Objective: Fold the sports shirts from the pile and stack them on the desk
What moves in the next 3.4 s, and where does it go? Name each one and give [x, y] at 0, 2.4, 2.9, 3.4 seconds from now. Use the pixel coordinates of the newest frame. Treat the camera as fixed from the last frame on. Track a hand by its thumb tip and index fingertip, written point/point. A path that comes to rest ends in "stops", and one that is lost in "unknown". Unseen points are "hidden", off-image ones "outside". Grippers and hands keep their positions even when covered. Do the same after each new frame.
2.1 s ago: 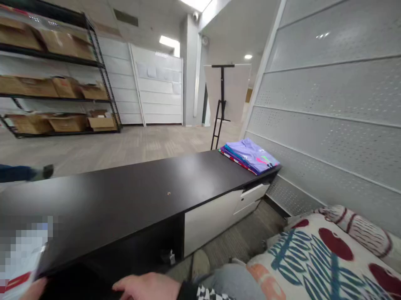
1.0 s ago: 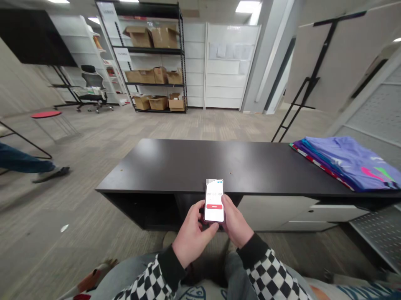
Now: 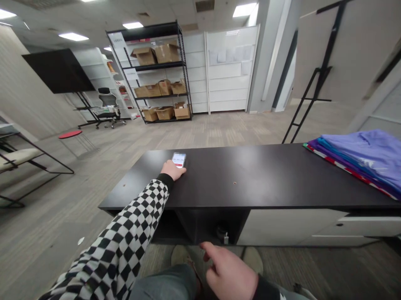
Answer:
pile of colorful sports shirts: [363, 162] [190, 192] [205, 191] [211, 184]
purple shirt with pink-striped sleeve: hidden hidden [234, 156] [232, 168]
left hand: [184, 171]/[174, 166] [187, 216]/[185, 194] [197, 222]/[192, 198] [191, 202]/[194, 181]
right hand: [212, 273]/[198, 252] [227, 177]/[234, 185] [235, 184]/[239, 186] [220, 193]/[229, 182]

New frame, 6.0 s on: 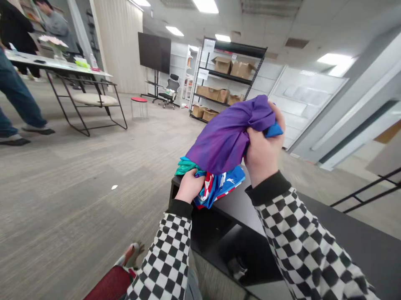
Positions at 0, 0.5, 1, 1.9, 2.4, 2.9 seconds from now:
purple shirt with pink-striped sleeve: hidden [214, 160] [209, 166] [207, 168] stops
left hand: [206, 175]/[205, 176] [195, 169]/[192, 162] [209, 182]/[208, 168] [194, 175]/[196, 176] [192, 175]/[193, 176] [198, 174]/[199, 175]

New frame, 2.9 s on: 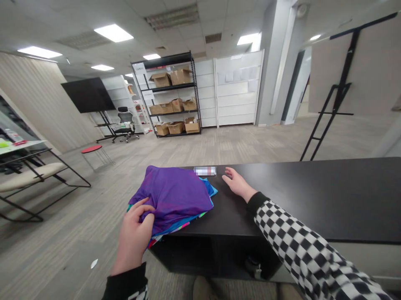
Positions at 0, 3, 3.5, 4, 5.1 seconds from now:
pile of colorful sports shirts: [173, 215] [171, 201] stops
purple shirt with pink-striped sleeve: [174, 194] [256, 205] [256, 205] [256, 205] [265, 203]

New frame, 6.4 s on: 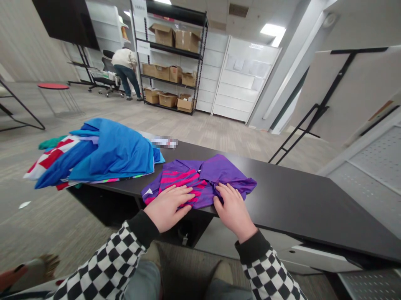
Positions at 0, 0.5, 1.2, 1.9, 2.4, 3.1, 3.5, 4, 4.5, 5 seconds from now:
purple shirt with pink-striped sleeve: [200, 181] [208, 176] [219, 175] [218, 172] [222, 172] [226, 185] [228, 189] [218, 188] stops
left hand: [187, 204]/[194, 195] [185, 181]/[187, 171] [188, 197]/[192, 188] [189, 177]/[192, 176] [206, 191]/[209, 184] [204, 159]/[204, 161] [206, 154]/[210, 154] [210, 159]/[205, 165] [211, 166]/[208, 164] [193, 147]/[192, 149]
right hand: [217, 197]/[214, 187] [228, 184]/[230, 176] [245, 184]/[248, 178] [250, 172]/[248, 171] [246, 170]/[244, 168] [224, 183]/[230, 189] [229, 161]/[226, 163] [224, 169]/[223, 168] [225, 168]/[222, 163] [227, 172]/[225, 168]

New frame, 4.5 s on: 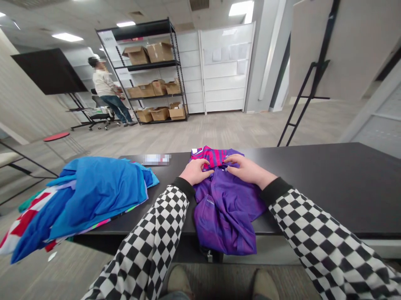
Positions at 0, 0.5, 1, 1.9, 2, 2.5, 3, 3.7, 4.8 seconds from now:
purple shirt with pink-striped sleeve: [224, 197] [224, 195] [222, 193] [221, 191] [220, 189] [227, 180] [227, 184] [222, 184] [223, 183]
left hand: [212, 170]/[208, 169] [187, 156]/[186, 158] [201, 166]/[206, 164] [198, 168]/[200, 168] [197, 166]/[199, 168] [199, 166]/[201, 166] [220, 185]/[219, 184] [207, 194]/[208, 186] [211, 198]/[216, 193]
right hand: [228, 169]/[223, 164] [232, 172]/[229, 169] [231, 170]/[229, 168] [235, 168]/[237, 168] [241, 160]/[242, 161] [273, 154]/[273, 152] [241, 170]/[237, 166] [251, 163]/[248, 164] [246, 163]/[244, 166]

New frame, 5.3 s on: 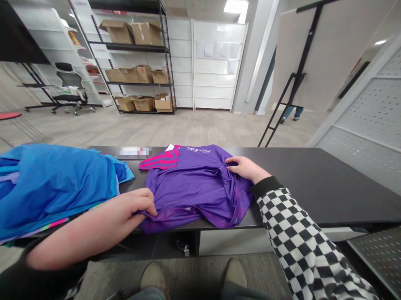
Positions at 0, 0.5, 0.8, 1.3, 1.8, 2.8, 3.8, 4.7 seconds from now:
purple shirt with pink-striped sleeve: [195, 185] [193, 194] [192, 191] [192, 187] [188, 193] [194, 195] [205, 194] [209, 194]
right hand: [227, 169]/[224, 163] [227, 165]/[225, 163] [227, 166]/[225, 163] [228, 163]/[232, 158] [228, 166]/[230, 157] [230, 164]/[234, 157] [271, 153]/[271, 150] [272, 162]/[270, 157]

